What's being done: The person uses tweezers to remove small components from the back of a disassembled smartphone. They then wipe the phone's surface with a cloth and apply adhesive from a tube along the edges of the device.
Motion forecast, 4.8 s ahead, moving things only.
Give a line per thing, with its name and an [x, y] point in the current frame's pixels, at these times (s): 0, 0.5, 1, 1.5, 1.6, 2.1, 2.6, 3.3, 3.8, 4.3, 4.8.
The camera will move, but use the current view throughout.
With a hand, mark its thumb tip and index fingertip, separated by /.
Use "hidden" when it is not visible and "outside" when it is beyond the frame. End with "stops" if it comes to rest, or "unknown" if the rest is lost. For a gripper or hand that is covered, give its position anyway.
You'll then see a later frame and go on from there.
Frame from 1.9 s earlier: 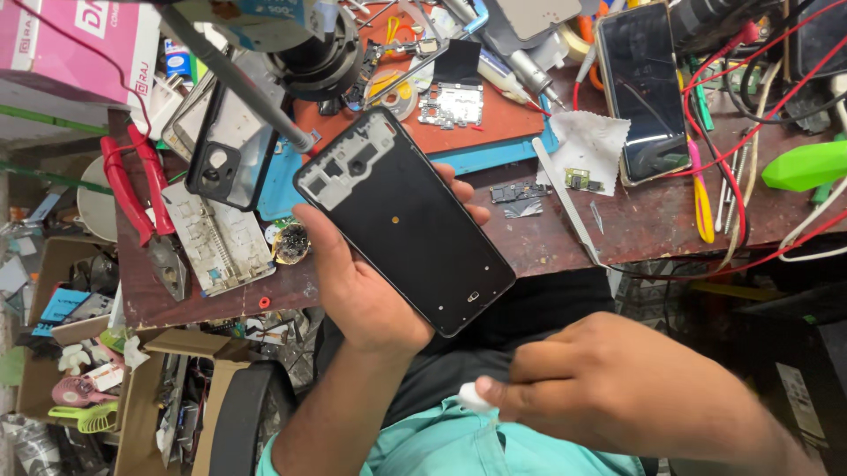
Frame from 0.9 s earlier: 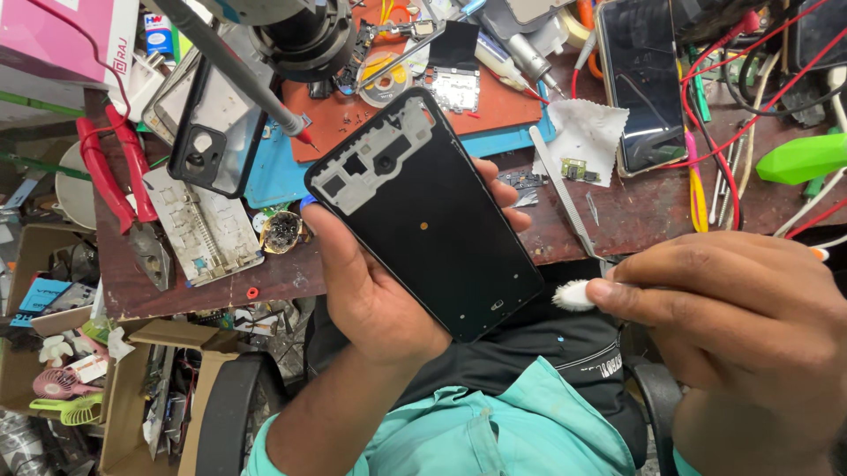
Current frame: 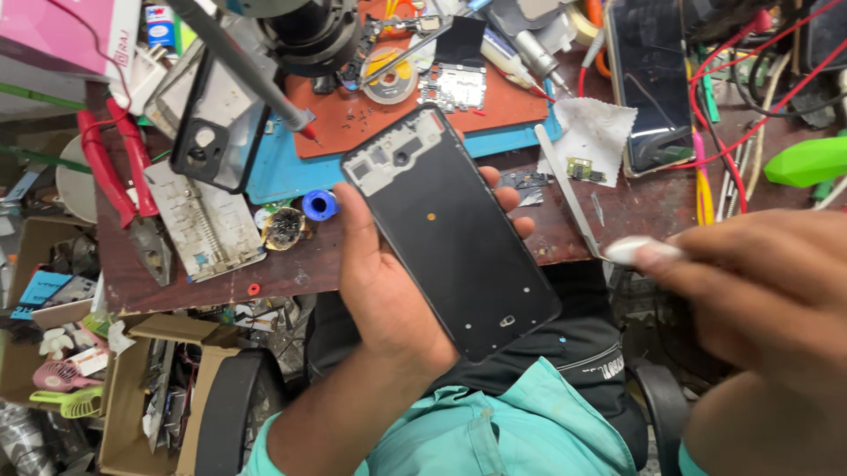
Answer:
black smartphone frame: [449, 233] [466, 243] [571, 304] [591, 316] [580, 314] [448, 229] [466, 249] [508, 222] [505, 215] [429, 215] [453, 228]
orange and white toothbrush: [662, 253] [697, 264] [692, 149] [691, 255] [670, 270] [684, 342] [627, 134] hidden hidden [595, 175] [595, 175]
left hand: [326, 188]/[460, 159] [356, 191]/[501, 179] [464, 221]/[584, 251] [507, 236]/[591, 265] [498, 245]/[564, 248] [335, 197]/[427, 170] [455, 227]/[446, 183] [441, 265]/[465, 186] [447, 256]/[468, 166] [504, 257]/[494, 254] [395, 144]/[408, 135]
right hand: [681, 306]/[646, 255] [622, 347]/[582, 276] [681, 183]/[669, 164] [603, 242]/[571, 215] [595, 257]/[554, 230] [606, 389]/[541, 362] [625, 151]/[623, 125] [540, 121]/[551, 123] [556, 105]/[558, 117] [713, 92]/[728, 83] [491, 208]/[502, 144]

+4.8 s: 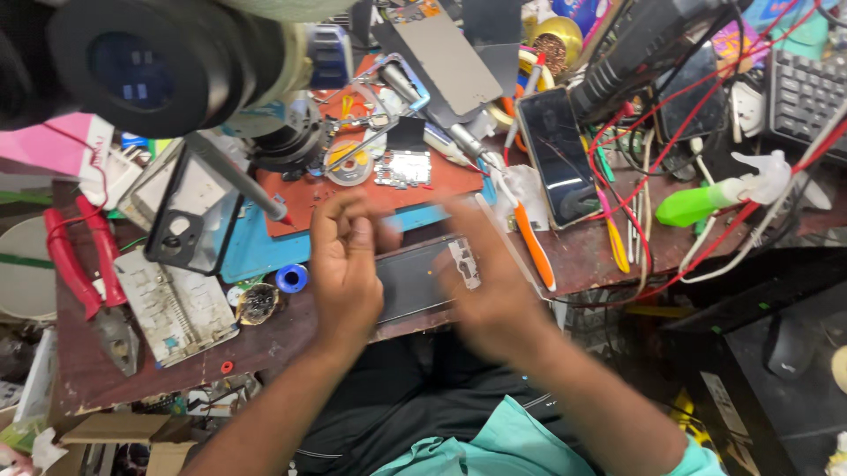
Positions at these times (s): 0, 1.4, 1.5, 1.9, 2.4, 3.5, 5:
white and green adhesive tube: hidden hidden hidden [522, 89] [558, 154] [408, 280] [392, 283]
small adhesive tube cap: hidden hidden hidden [551, 88] [641, 143] [439, 275] [440, 270]
left hand: [359, 217]/[368, 208] [459, 285]/[456, 306] [462, 275]/[458, 298] [497, 143]/[470, 76] [523, 204]/[492, 126] [418, 301]/[402, 279] [408, 291]/[398, 276]
right hand: [447, 265]/[450, 210] [490, 139]/[500, 128] [491, 132]/[502, 123] [544, 78]/[553, 79] [633, 148]/[644, 141] [436, 286]/[421, 260] [449, 284]/[432, 256]

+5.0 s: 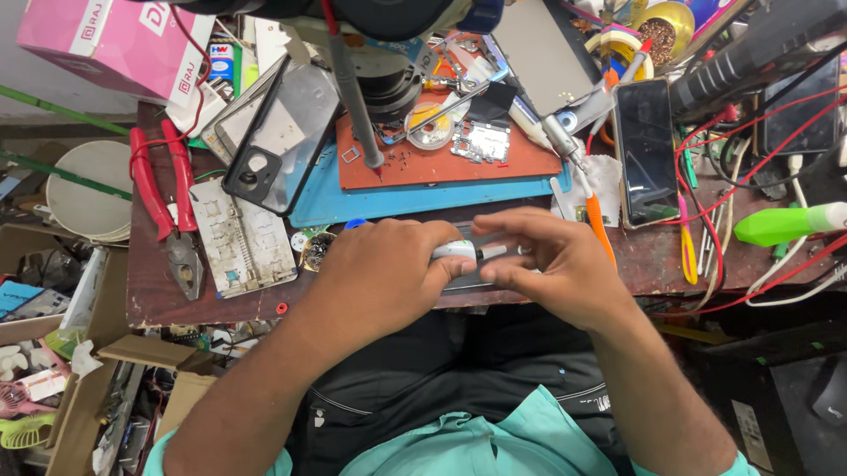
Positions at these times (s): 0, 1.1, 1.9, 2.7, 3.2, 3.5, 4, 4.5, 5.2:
black smartphone frame: [463, 280] [463, 280] [463, 280] [463, 280] [463, 280] [491, 255] hidden [499, 295] [525, 346]
white and green adhesive tube: [450, 254] [486, 235] [471, 237] [479, 223] [752, 179] [830, 144] [710, 152] [759, 164] [772, 227]
left hand: [468, 264]/[456, 249] [461, 188]/[469, 194] [449, 187]/[457, 196] [439, 174]/[458, 186] [462, 295]/[456, 229] [414, 286]/[442, 233] [472, 316]/[512, 222] [333, 225]/[436, 202] [398, 213]/[465, 185]
right hand: [500, 266]/[487, 236] [530, 218]/[509, 195] [526, 175]/[510, 163] [513, 229]/[494, 205] [751, 208]/[749, 187] outside/[800, 160] [774, 140]/[721, 131] [798, 164]/[744, 150] [829, 211]/[754, 209]

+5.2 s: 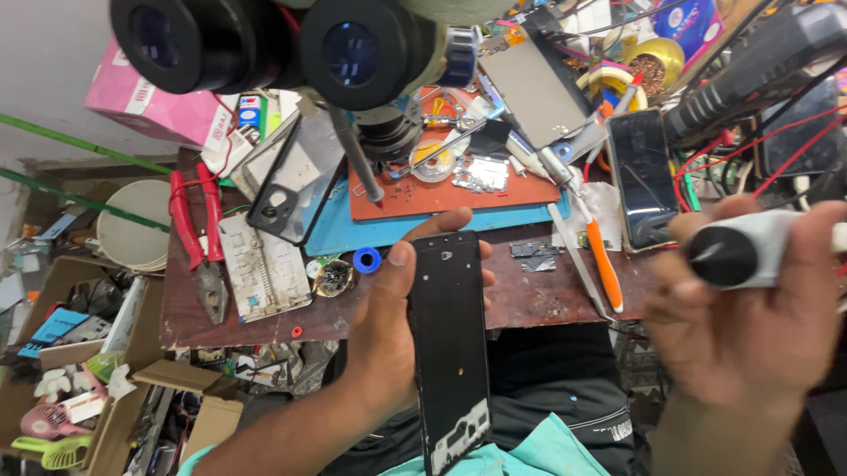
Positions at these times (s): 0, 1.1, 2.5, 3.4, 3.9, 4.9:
black smartphone frame: [450, 346] [437, 316] hidden hidden [502, 295] [515, 303]
white and green adhesive tube: [768, 249] [644, 278] [658, 380] [653, 418] [652, 427] [646, 421]
left hand: [397, 241]/[463, 214] [418, 264]/[459, 235] [456, 355]/[484, 269] [462, 377]/[468, 275] [464, 390]/[462, 280] [462, 408]/[453, 285]
right hand: [826, 233]/[745, 232] [700, 258]/[603, 258] [669, 381]/[598, 334] [635, 408]/[608, 349] [649, 400]/[611, 363] [634, 393]/[602, 334]

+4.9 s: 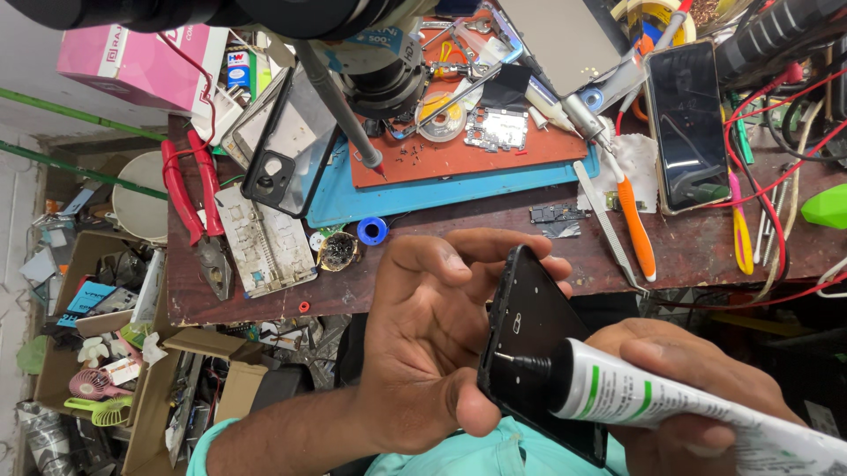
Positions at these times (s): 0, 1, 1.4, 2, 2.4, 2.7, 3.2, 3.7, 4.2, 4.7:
white and green adhesive tube: [686, 410] [688, 402] [688, 402] [690, 401] [697, 391] [697, 385] [697, 381] [697, 382] [699, 378] [699, 368]
left hand: [473, 408]/[463, 261] [469, 408]/[460, 261] [469, 407]/[461, 267] [470, 417]/[459, 270] [470, 418]/[459, 270] [468, 418]/[457, 274] [471, 429]/[459, 278] [467, 431]/[456, 275] [465, 434]/[452, 280] [467, 437]/[451, 279]
right hand: [673, 380]/[636, 311] [713, 409]/[651, 328] [713, 413]/[651, 330] [710, 412]/[651, 317] [715, 407]/[659, 318] [718, 398]/[654, 311] [715, 397]/[649, 319] [718, 389]/[628, 321] [730, 401]/[611, 327] [719, 373]/[647, 303]

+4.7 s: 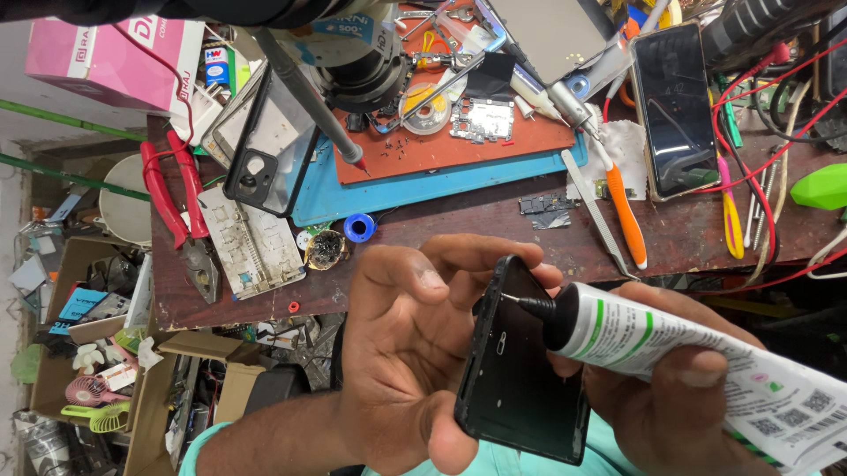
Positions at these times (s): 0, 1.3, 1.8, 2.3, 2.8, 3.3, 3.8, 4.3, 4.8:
black smartphone frame: [521, 365] [523, 365] [522, 362] [489, 360] [496, 320] [544, 299] [515, 227] [509, 221] [516, 209]
white and green adhesive tube: [691, 354] [691, 342] [691, 334] [702, 202] [632, 190] [699, 150] [685, 306] [597, 346] [587, 314]
left hand: [454, 437]/[437, 275] [452, 444]/[435, 276] [453, 444]/[432, 277] [399, 463]/[340, 293] [362, 439]/[409, 233] [447, 245]/[555, 248] [429, 252]/[513, 192] [429, 240]/[507, 196] [443, 219]/[514, 188]
right hand: [710, 359]/[639, 291] [713, 355]/[648, 282] [711, 344]/[647, 276] [698, 180]/[629, 147] [649, 176]/[577, 161] [715, 125]/[647, 121] [636, 210]/[586, 212] [540, 351]/[513, 294] [541, 312]/[520, 272]

